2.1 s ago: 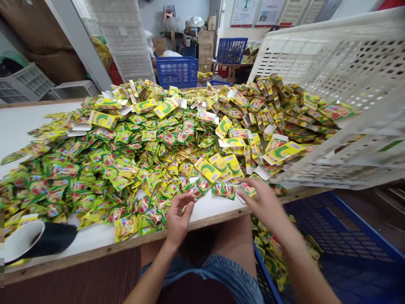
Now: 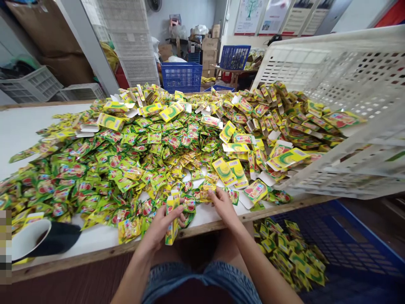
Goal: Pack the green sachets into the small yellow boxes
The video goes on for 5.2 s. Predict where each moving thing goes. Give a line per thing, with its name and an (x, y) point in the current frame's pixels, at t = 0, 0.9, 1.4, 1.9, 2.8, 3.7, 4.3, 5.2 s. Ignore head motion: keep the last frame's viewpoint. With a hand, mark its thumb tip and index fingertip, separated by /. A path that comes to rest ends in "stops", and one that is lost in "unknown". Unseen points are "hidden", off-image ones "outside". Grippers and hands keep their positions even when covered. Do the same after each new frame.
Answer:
small yellow box: (171, 219) (190, 209) (194, 226) (198, 221) (199, 217) (201, 211) (198, 211) (201, 219)
green and yellow sachets: (207, 193) (213, 193) (210, 196) (202, 201) (199, 204) hidden hidden hidden
left hand: (182, 206)/(185, 202) (202, 213)/(189, 197) (207, 224)/(205, 212) (214, 221)/(206, 218) (213, 219)/(207, 214) (201, 209)/(190, 195) (195, 207)/(194, 199) (197, 213)/(200, 207)
right hand: (208, 189)/(209, 194) (214, 190)/(212, 186) (208, 198)/(209, 191) (204, 202)/(201, 202) (204, 200)/(204, 198) (209, 205)/(212, 196) (205, 203)/(203, 195) (204, 213)/(203, 208)

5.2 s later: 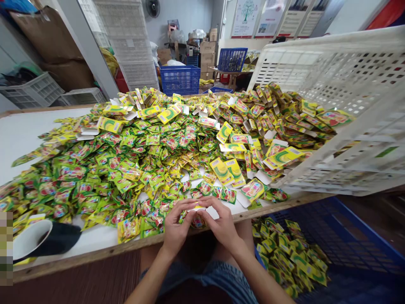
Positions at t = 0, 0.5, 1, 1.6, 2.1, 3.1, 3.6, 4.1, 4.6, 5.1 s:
small yellow box: (221, 171) (221, 171) (221, 171) (221, 171) (211, 179) (178, 215) (176, 217) (183, 220) (187, 221) (191, 231)
green and yellow sachets: hidden hidden hidden hidden hidden (208, 178) (203, 187) (201, 192) (201, 196) (195, 193)
left hand: (194, 212)/(197, 206) (195, 208)/(196, 204) (194, 201)/(195, 200) (191, 208)/(192, 205) (177, 212)/(189, 208) (181, 209)/(185, 205) (181, 210)/(186, 204) (189, 212)/(188, 202) (195, 213)/(193, 203) (205, 223)/(200, 221)
right hand: (201, 211)/(199, 207) (203, 206)/(200, 204) (202, 201)/(199, 201) (253, 196)/(253, 193) (222, 185)/(216, 180) (210, 176)/(211, 178) (201, 189)/(206, 184) (200, 194)/(203, 192) (198, 194)/(199, 194) (195, 193)/(196, 191)

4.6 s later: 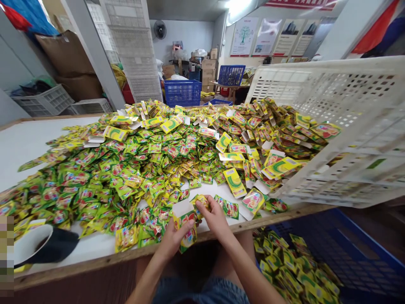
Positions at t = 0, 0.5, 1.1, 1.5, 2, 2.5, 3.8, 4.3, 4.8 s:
small yellow box: (186, 228) (190, 238) (189, 242) (190, 243) (190, 234) (195, 221) (190, 221) stops
green and yellow sachets: (200, 203) (194, 200) (191, 214) (193, 214) (190, 216) hidden hidden hidden hidden
left hand: (193, 220)/(192, 211) (203, 231)/(199, 229) (204, 233)/(200, 232) (205, 236)/(202, 236) (202, 227)/(202, 217) (203, 222)/(201, 211) (200, 225)/(196, 213) stops
right hand: (197, 202)/(198, 202) (194, 200)/(195, 199) (190, 215)/(194, 216) (191, 219)/(192, 218) (193, 217)/(192, 212) (200, 215)/(197, 212) (194, 213)/(194, 217) (193, 212)/(196, 221) (195, 216)/(194, 211)

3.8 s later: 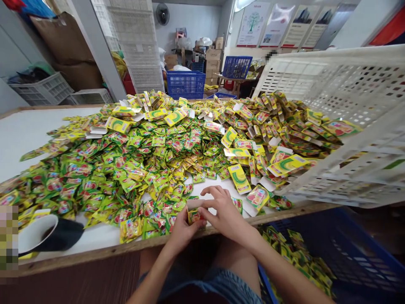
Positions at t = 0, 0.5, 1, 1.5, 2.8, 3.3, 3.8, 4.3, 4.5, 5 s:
small yellow box: (196, 216) (195, 215) (195, 215) (196, 216) (197, 217) (235, 224) hidden hidden hidden hidden
small yellow box: (239, 179) (239, 179) (239, 179) (239, 179) (239, 179) (239, 179) (239, 179) (237, 174) (237, 175) (222, 180)
left hand: (204, 220)/(200, 208) (204, 220)/(200, 209) (203, 219)/(199, 206) (195, 216)/(193, 206) (193, 209)/(196, 205) (190, 212)/(190, 203) (192, 211)/(192, 208) (190, 209)/(191, 207) (189, 208)/(191, 207) (190, 210)/(186, 200)
right hand: (200, 208)/(199, 212) (199, 207)/(201, 216) (201, 211)/(200, 206) (206, 211)/(201, 205) (202, 207)/(199, 206) (240, 214)/(233, 213) (247, 201)/(245, 197) (237, 188)/(239, 182) (237, 186)/(242, 178) (230, 188)/(230, 179)

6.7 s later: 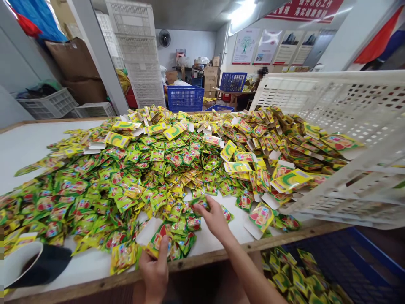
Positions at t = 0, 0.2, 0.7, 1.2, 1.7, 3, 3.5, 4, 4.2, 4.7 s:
small yellow box: (159, 240) (156, 242) (171, 236) (184, 241) (189, 245) (205, 247) (204, 240) (209, 231) (213, 229) (211, 234)
green and yellow sachets: (199, 203) (173, 203) (191, 208) (200, 216) (207, 225) (207, 222) (205, 224) hidden hidden hidden
left hand: (169, 238)/(166, 240) (165, 238)/(162, 239) (175, 235)/(174, 229) (189, 237)/(187, 229) (194, 238)/(192, 230) (212, 245)/(208, 244) (212, 237)/(209, 236) (207, 225)/(200, 209) (208, 227)/(199, 211) (205, 229)/(207, 215)
right hand: (196, 204)/(200, 208) (169, 205)/(172, 202) (189, 209)/(191, 208) (196, 216)/(197, 216) (200, 234)/(204, 226) (211, 222)/(206, 217) (208, 221)/(206, 221) (218, 221)/(219, 211) (221, 222)/(221, 214) (218, 220)/(215, 214)

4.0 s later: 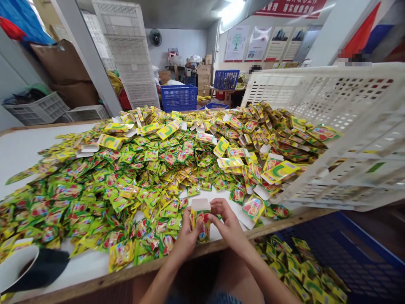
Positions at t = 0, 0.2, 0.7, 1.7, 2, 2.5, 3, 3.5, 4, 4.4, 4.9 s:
small yellow box: (201, 223) (205, 221) (203, 226) (202, 231) (201, 231) (223, 227) hidden hidden hidden hidden hidden
small yellow box: (253, 208) (253, 208) (253, 208) (253, 208) (253, 208) (253, 208) (253, 208) (253, 205) (171, 231) (181, 228) (194, 223)
yellow sachet: hidden hidden hidden hidden hidden hidden hidden hidden hidden (175, 195) (227, 201)
left hand: (200, 218)/(194, 205) (202, 220)/(193, 206) (199, 223)/(201, 210) (198, 224)/(201, 221) (197, 226)/(200, 220) (196, 227)/(194, 212) (196, 226)/(196, 218) (196, 228)/(197, 220) (173, 223)/(171, 215) unknown
right hand: (210, 214)/(211, 205) (213, 215)/(213, 208) (211, 213)/(208, 208) (205, 218)/(202, 218) (204, 220)/(201, 220) (230, 222)/(229, 210) (273, 235)/(273, 240) (261, 216)/(243, 204) (177, 210)/(173, 209) (177, 197)/(178, 193) (229, 199)/(233, 203)

